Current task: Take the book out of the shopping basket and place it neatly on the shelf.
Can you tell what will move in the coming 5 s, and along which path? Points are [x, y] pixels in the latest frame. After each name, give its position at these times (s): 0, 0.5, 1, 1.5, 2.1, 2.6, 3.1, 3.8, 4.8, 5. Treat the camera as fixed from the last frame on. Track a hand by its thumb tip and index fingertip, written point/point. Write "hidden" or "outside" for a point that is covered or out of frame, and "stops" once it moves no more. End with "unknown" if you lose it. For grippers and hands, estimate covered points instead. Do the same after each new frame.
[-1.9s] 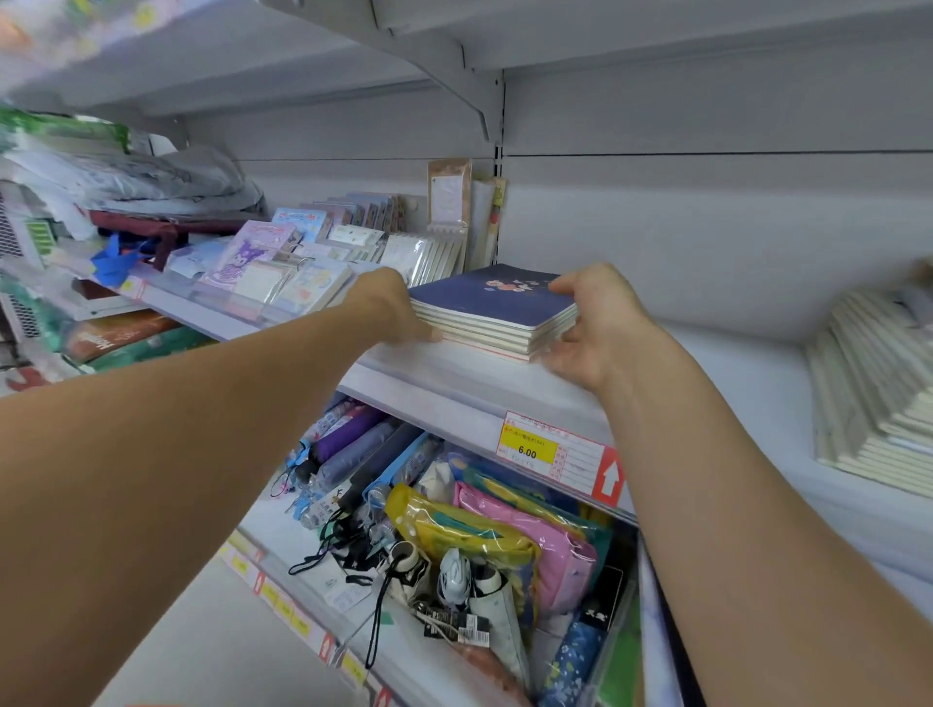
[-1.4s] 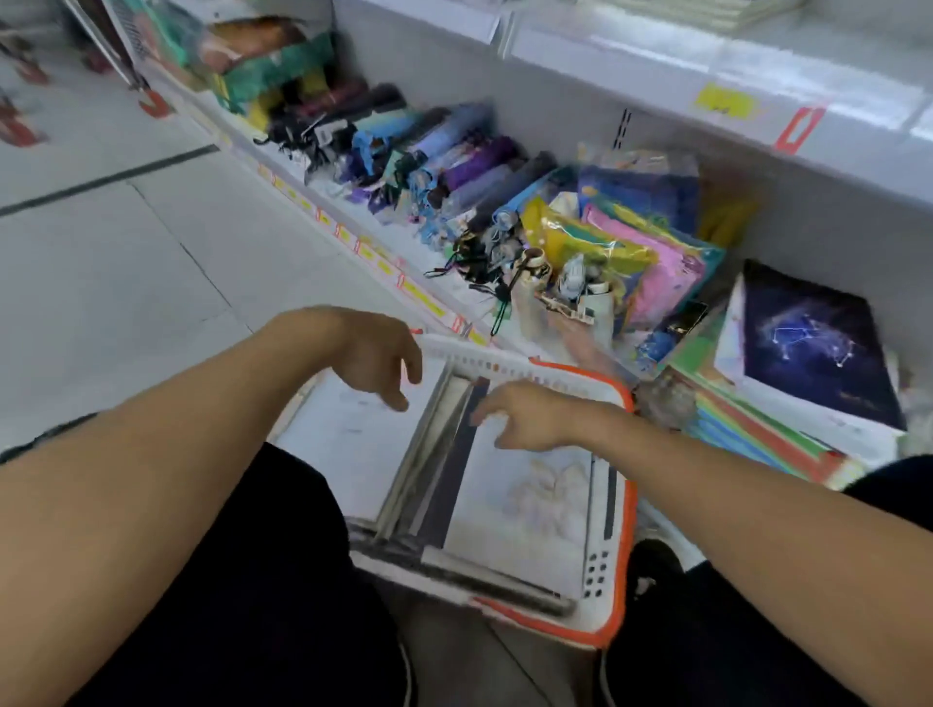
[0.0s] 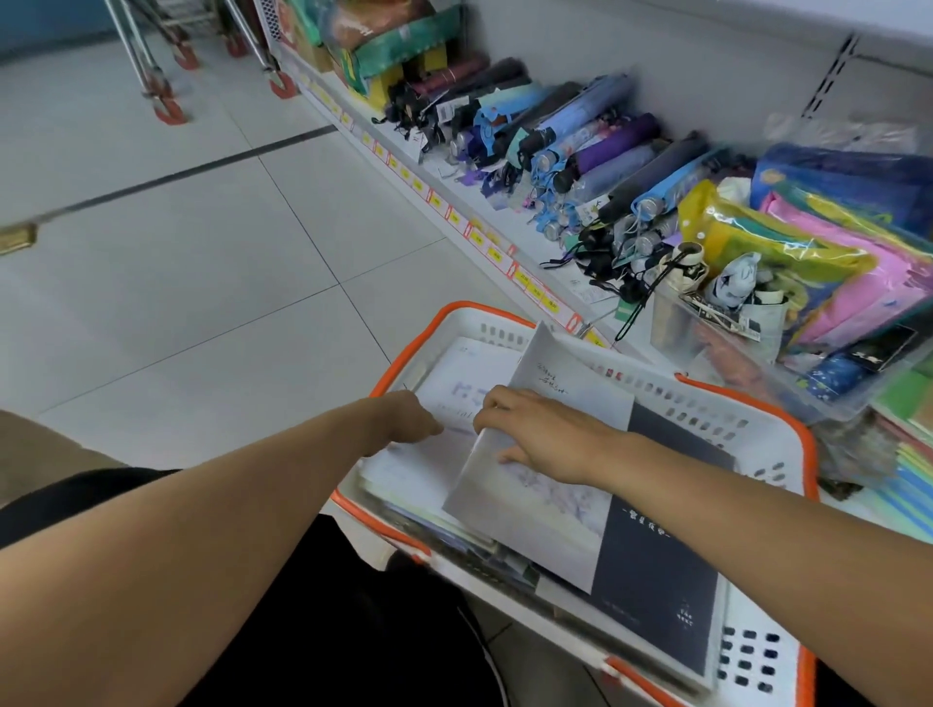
white notebook with pastel floral cover: [542, 474] [575, 471] [575, 483] [529, 442] [758, 326] outside outside outside outside outside
pale blue-white notebook: [437, 430] [450, 440] [480, 432] [516, 418] [843, 184] hidden outside outside outside outside
left hand: [442, 426]/[417, 415] [449, 413]/[444, 422] [478, 404]/[479, 421] [536, 406]/[543, 392] [674, 337]/[677, 302] outside outside outside outside outside
right hand: [496, 454]/[475, 424] [481, 462]/[479, 412] [612, 447]/[628, 457] [575, 398]/[584, 430] [816, 328]/[802, 284] outside outside outside outside outside

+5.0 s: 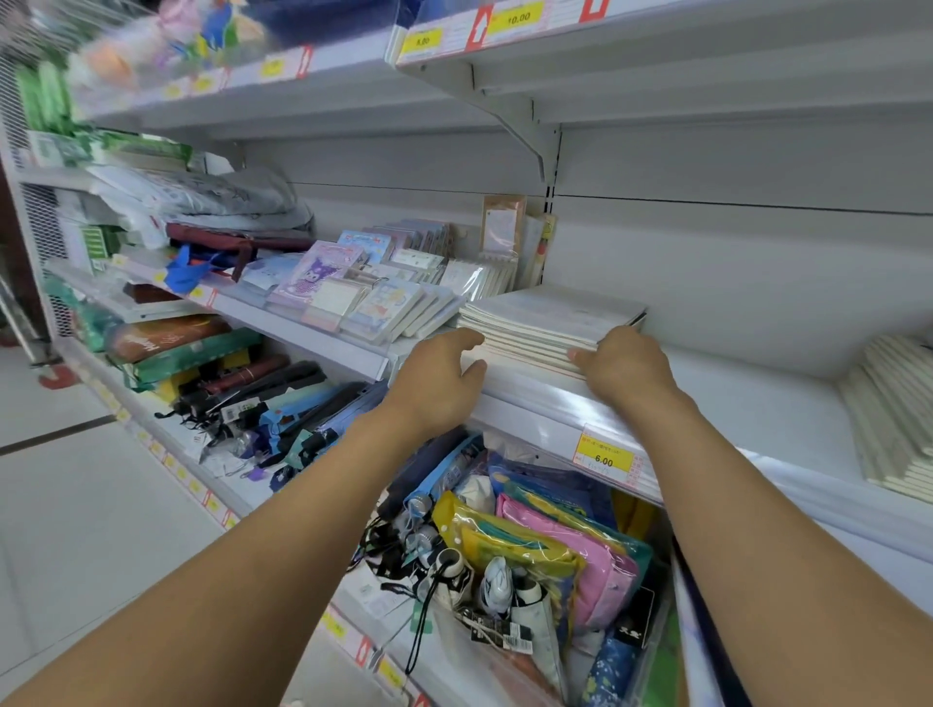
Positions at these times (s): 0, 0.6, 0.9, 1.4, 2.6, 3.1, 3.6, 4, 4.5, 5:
white notebook with pastel floral cover: [554, 311] [529, 346] [529, 346] [529, 346] [529, 346] [529, 346] hidden hidden hidden hidden
green landscape notebook: outside outside outside outside outside outside [393, 353] [554, 302] [565, 300] [556, 299]
white notebook with small lettering: hidden hidden hidden hidden outside outside [386, 445] [543, 327] stops
left hand: [481, 360]/[482, 333] outside outside outside outside outside [328, 309]/[347, 309] [465, 329]/[456, 307] [485, 314]/[484, 308] [492, 316]/[495, 311]
right hand: [568, 348]/[594, 364] [271, 699]/outside outside outside outside outside [508, 352]/[501, 343] [627, 326]/[621, 312] [557, 340]/[586, 335] [564, 320]/[578, 341]

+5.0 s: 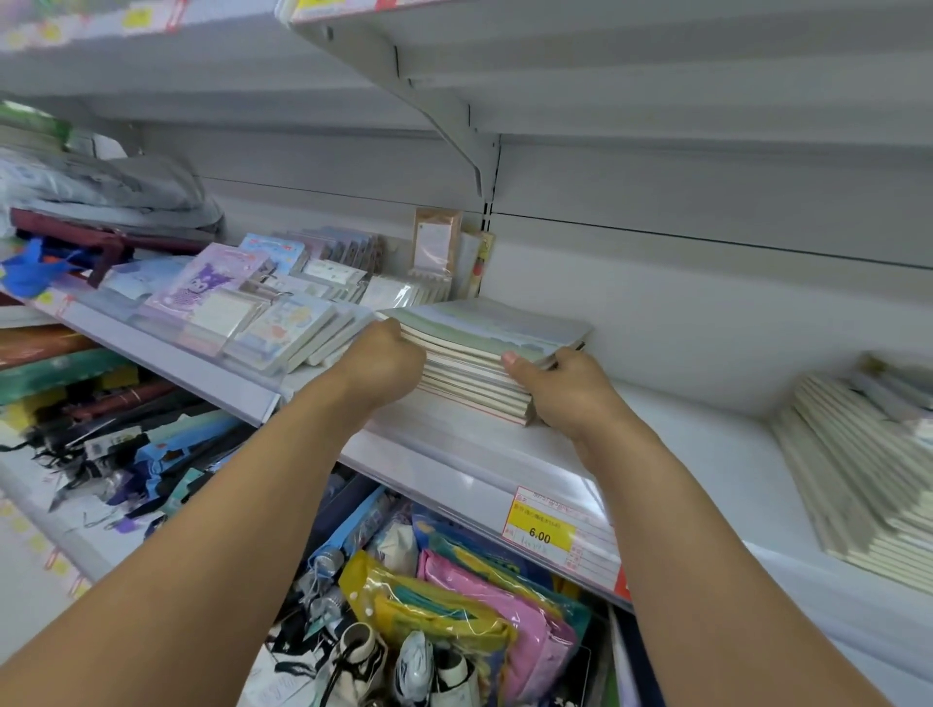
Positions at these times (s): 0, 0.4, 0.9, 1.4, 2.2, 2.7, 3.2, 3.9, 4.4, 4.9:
green landscape notebook: [488, 329] [487, 333] [426, 487] stops
dark gray notebook with white text: outside outside outside outside outside outside outside outside [245, 647] [332, 474]
left hand: [414, 345]/[419, 340] [408, 348]/[413, 345] [348, 402]/[350, 390] outside outside outside outside unknown
right hand: [497, 354]/[513, 379] [511, 350]/[523, 359] [463, 262]/[484, 312] outside outside outside outside unknown

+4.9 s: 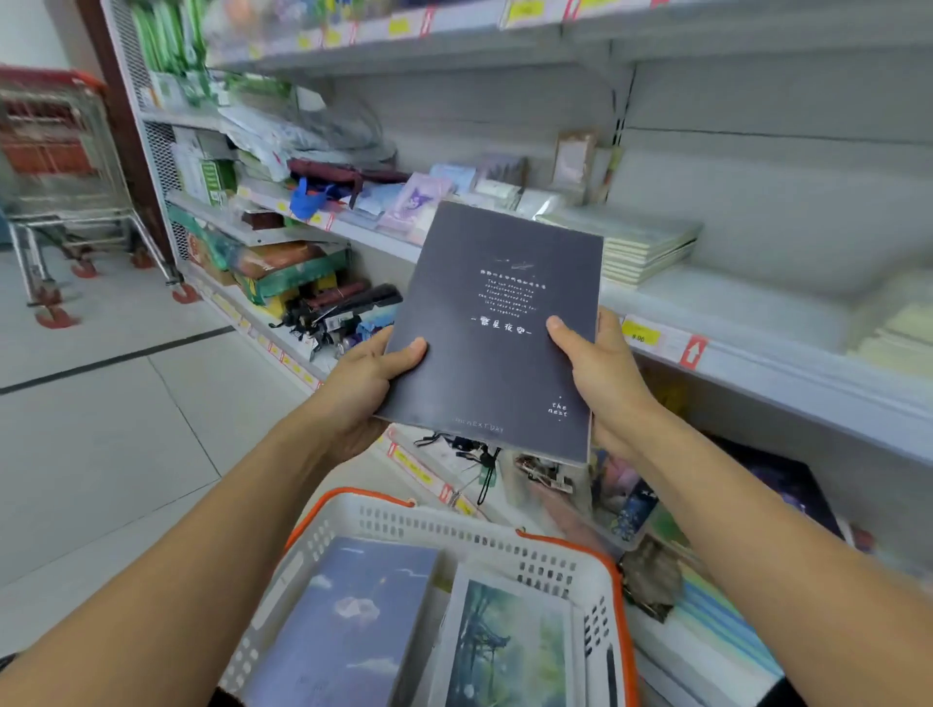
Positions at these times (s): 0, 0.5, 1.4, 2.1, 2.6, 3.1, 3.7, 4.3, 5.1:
purple and green illustrated notebook: [480, 304] [591, 246] [603, 236] hidden hidden hidden hidden hidden hidden
dark gray notebook with white text: [499, 328] [611, 227] [614, 220] hidden hidden hidden hidden hidden [640, 216]
lavender cloud notebook: [350, 624] [350, 624] [350, 624] [350, 624] [350, 624] [353, 640] [377, 620] hidden hidden
white notebook with green pavilion painting: [510, 644] [510, 644] [510, 644] [510, 644] [510, 644] [497, 692] [429, 670] [412, 598] [492, 286]
left hand: [425, 347]/[441, 330] [551, 222]/[536, 208] [593, 245]/[582, 224] [414, 529]/[391, 542] [345, 675]/[297, 636] [360, 675]/[287, 618] [394, 564]/[402, 592] [368, 606]/[391, 571] [440, 278]/[441, 276]
right hand: [550, 317]/[559, 310] [648, 239]/[642, 228] [628, 231]/[643, 257] [444, 570]/[473, 579] [421, 681]/[439, 609] [458, 641]/[468, 639] [408, 577]/[409, 577] [439, 553]/[461, 541] [552, 334]/[552, 310]

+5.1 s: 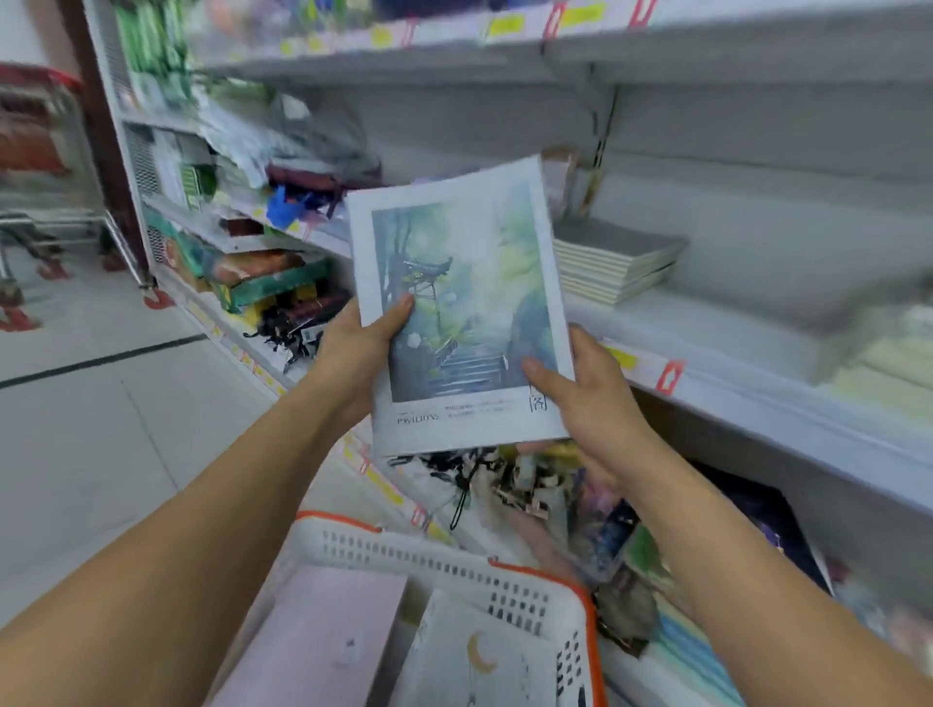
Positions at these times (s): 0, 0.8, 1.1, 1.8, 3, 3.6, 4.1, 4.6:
white notebook with green pavilion painting: [459, 306] [590, 222] [594, 225] [597, 223] hidden hidden hidden [601, 241]
pink notebook: [321, 641] hidden hidden hidden [306, 678] [322, 669] [287, 638] [431, 492]
white notebook with crescent moon: [481, 659] hidden hidden hidden outside outside [352, 656] [423, 340]
left hand: [409, 295]/[411, 293] [547, 243]/[519, 242] [564, 254]/[550, 235] [567, 263]/[557, 235] outside/[241, 686] [314, 677]/[323, 654] [359, 610]/[360, 595] [367, 377]/[382, 350]
right hand: [524, 357]/[525, 331] [584, 253]/[601, 252] [608, 249]/[618, 256] [622, 247]/[621, 259] outside/[417, 696] outside/[425, 678] [323, 625]/[318, 517] [479, 353]/[485, 352]

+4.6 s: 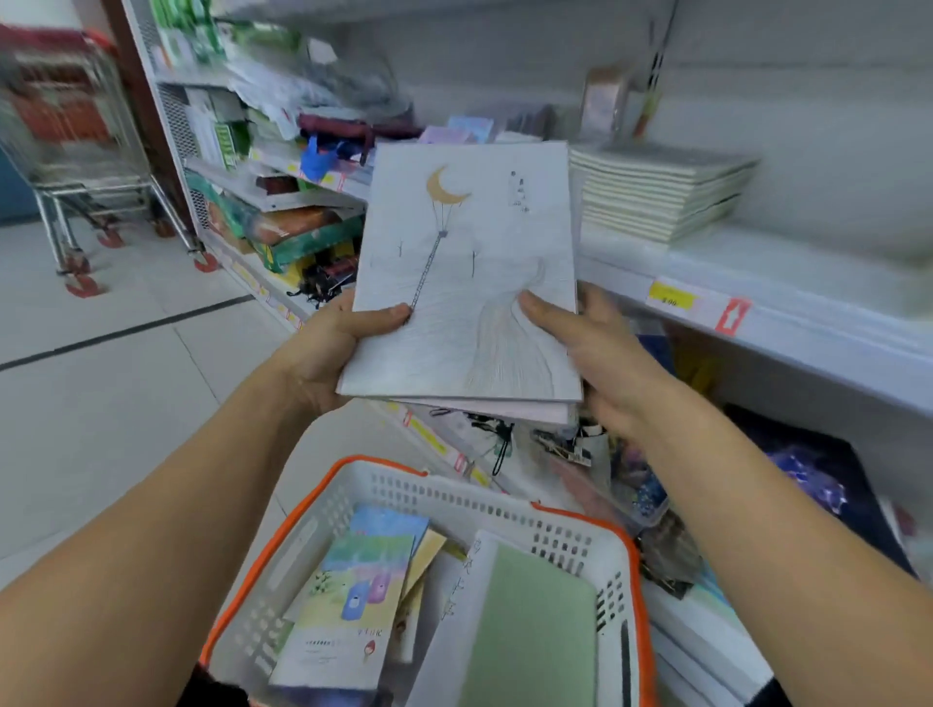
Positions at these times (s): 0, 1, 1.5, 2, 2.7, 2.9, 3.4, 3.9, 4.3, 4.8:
pink notebook: [488, 408] [634, 164] [644, 166] [643, 154] hidden hidden hidden hidden hidden hidden
white notebook with crescent moon: [466, 273] [649, 142] [659, 143] [653, 138] [649, 164] stops
light green notebook: [528, 630] [528, 630] [528, 630] [528, 630] [528, 630] [528, 630] [528, 630] [500, 613] [396, 528] [376, 465]
white notebook with leaf drawing: [445, 649] [445, 649] [445, 649] [445, 649] [445, 649] [445, 649] [445, 649] [445, 649] [498, 660] [530, 667]
left hand: [410, 318]/[424, 291] [597, 157]/[551, 145] [620, 176]/[598, 146] [623, 192]/[610, 146] [475, 357]/[469, 366] [385, 567]/[364, 573] [362, 632]/[327, 620] [484, 600]/[475, 616] [366, 551]/[366, 531] [357, 509]/[364, 486]
right hand: [524, 291]/[530, 293] [639, 170]/[679, 167] [694, 168]/[727, 158] [684, 160]/[686, 159] [515, 386]/[537, 416] [493, 675]/[462, 605] [504, 701]/[462, 637] [479, 608]/[479, 582] [454, 553]/[467, 565] [497, 660]/[490, 615]

